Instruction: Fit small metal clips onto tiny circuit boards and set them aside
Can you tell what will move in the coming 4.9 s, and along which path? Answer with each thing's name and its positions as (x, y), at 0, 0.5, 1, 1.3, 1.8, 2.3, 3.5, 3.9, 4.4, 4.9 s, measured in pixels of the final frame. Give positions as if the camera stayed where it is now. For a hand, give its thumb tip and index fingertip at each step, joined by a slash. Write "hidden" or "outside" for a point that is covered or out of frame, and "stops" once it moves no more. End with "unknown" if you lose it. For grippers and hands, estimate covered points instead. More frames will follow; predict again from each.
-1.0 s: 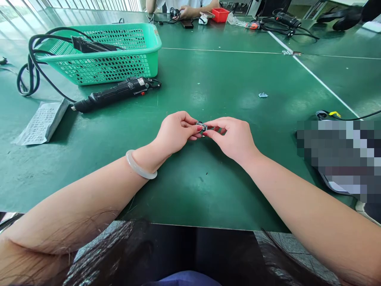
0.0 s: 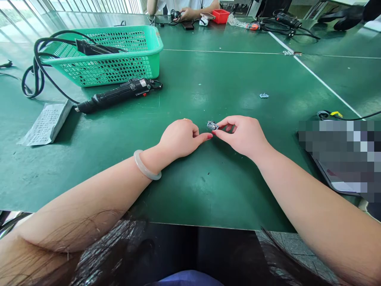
tiny grey circuit board: (212, 126) (214, 124) (213, 125) (212, 127) (207, 134) (207, 134) (206, 132) stops
left hand: (207, 135)/(194, 144) (208, 139)/(204, 144) (204, 142)/(202, 142) (203, 137)/(200, 138) (202, 129)/(200, 131) (203, 132)/(200, 131) (204, 137)/(202, 128) (202, 133)/(200, 129) stops
right hand: (214, 132)/(214, 132) (215, 131)/(215, 130) (213, 130)/(215, 131) (214, 133)/(214, 134) (208, 139)/(209, 138) (209, 139)/(209, 138) (209, 137)/(209, 137) (207, 135)/(207, 134) (207, 134)/(206, 133) (209, 133)/(204, 130)

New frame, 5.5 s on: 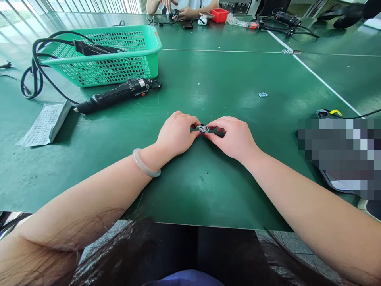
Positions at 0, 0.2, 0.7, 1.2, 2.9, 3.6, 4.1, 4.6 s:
tiny grey circuit board: (204, 129) (205, 127) (204, 133) (178, 132) (69, 147) (202, 118) (199, 125) (203, 131)
left hand: (198, 131)/(199, 129) (198, 127)/(205, 125) (204, 132)/(210, 128) (177, 132)/(181, 127) (82, 148)/(78, 140) (206, 120)/(210, 115) (200, 124)/(205, 119) (202, 132)/(211, 125)
right hand: (206, 133)/(204, 132) (205, 132)/(207, 133) (203, 136)/(208, 138) (208, 130)/(211, 133) (211, 131)/(209, 137) (213, 130)/(208, 134) (222, 150)/(221, 143) (217, 134)/(215, 134)

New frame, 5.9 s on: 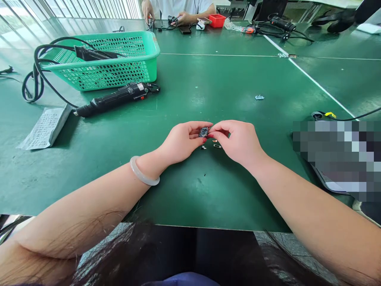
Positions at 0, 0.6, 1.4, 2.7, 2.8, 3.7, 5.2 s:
left hand: (207, 140)/(213, 127) (207, 139)/(215, 127) (209, 138)/(213, 123) (204, 137)/(207, 128) (204, 136)/(207, 128) (203, 138)/(210, 127) (200, 135)/(205, 127)
right hand: (211, 133)/(208, 137) (212, 131)/(209, 137) (212, 129)/(207, 134) (208, 131)/(203, 134) (208, 131)/(203, 134) (210, 132)/(206, 135) (216, 138)/(215, 142)

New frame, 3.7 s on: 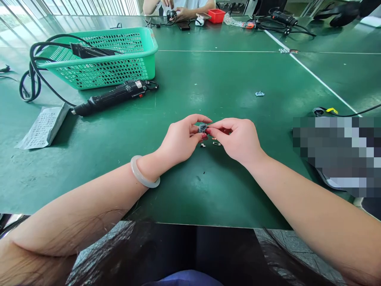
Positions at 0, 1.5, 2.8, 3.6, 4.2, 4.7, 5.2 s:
tiny grey circuit board: (203, 128) (198, 129) (204, 136) (199, 127) (205, 134) (205, 130) (198, 124)
small silver metal contact: (204, 145) (204, 145) (205, 131) hidden hidden hidden hidden
left hand: (202, 135)/(209, 125) (199, 133)/(204, 124) (204, 131)/(211, 133) (198, 124)/(202, 123) (216, 136)/(208, 132) (213, 129)/(207, 129) (195, 123)/(198, 121)
right hand: (208, 130)/(205, 133) (215, 135)/(214, 140) (212, 129)/(208, 136) (207, 138)/(205, 144) (212, 125)/(208, 133) (214, 124)/(204, 128) (217, 147)/(217, 145)

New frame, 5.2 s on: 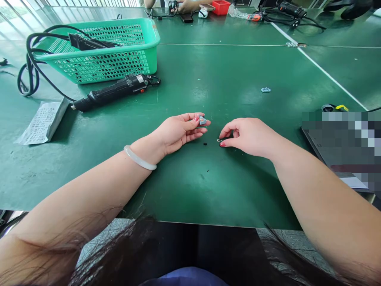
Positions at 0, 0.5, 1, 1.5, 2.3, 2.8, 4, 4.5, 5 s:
tiny grey circuit board: (202, 121) (202, 122) (205, 125) (207, 127) (206, 127) (209, 126) (209, 128) (210, 129) (210, 131)
metal loop clip: (220, 141) (220, 141) (220, 141) (220, 141) (220, 141) (220, 141) (218, 139) (217, 138) (216, 131)
tiny black plastic piece: (205, 144) (205, 144) (208, 132) (211, 130) hidden hidden hidden hidden hidden
left hand: (199, 120)/(203, 117) (201, 123)/(203, 118) (202, 123)/(203, 121) (210, 127)/(202, 125) (210, 128)/(202, 125) (209, 127)/(204, 123) (209, 127)/(205, 124) (210, 128)/(205, 126) (210, 132)/(206, 128)
right hand: (221, 144)/(221, 142) (216, 141)/(214, 140) (213, 133)/(212, 137) (217, 130)/(217, 139) (215, 129)/(214, 135) (218, 125)/(207, 127) (222, 138)/(222, 142) (225, 135)/(222, 141) (227, 127)/(222, 133)

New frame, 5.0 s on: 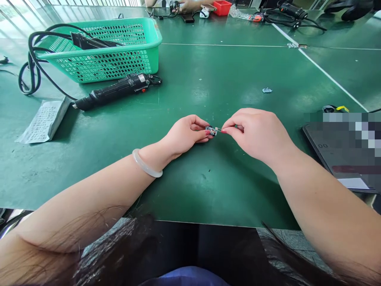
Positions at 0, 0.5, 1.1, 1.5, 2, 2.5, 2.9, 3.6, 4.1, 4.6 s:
right hand: (228, 127)/(223, 133) (222, 130)/(217, 135) (221, 130)/(217, 134) (218, 131)/(216, 134) (221, 130)/(217, 135) (218, 129)/(216, 132) (218, 129)/(215, 135) stops

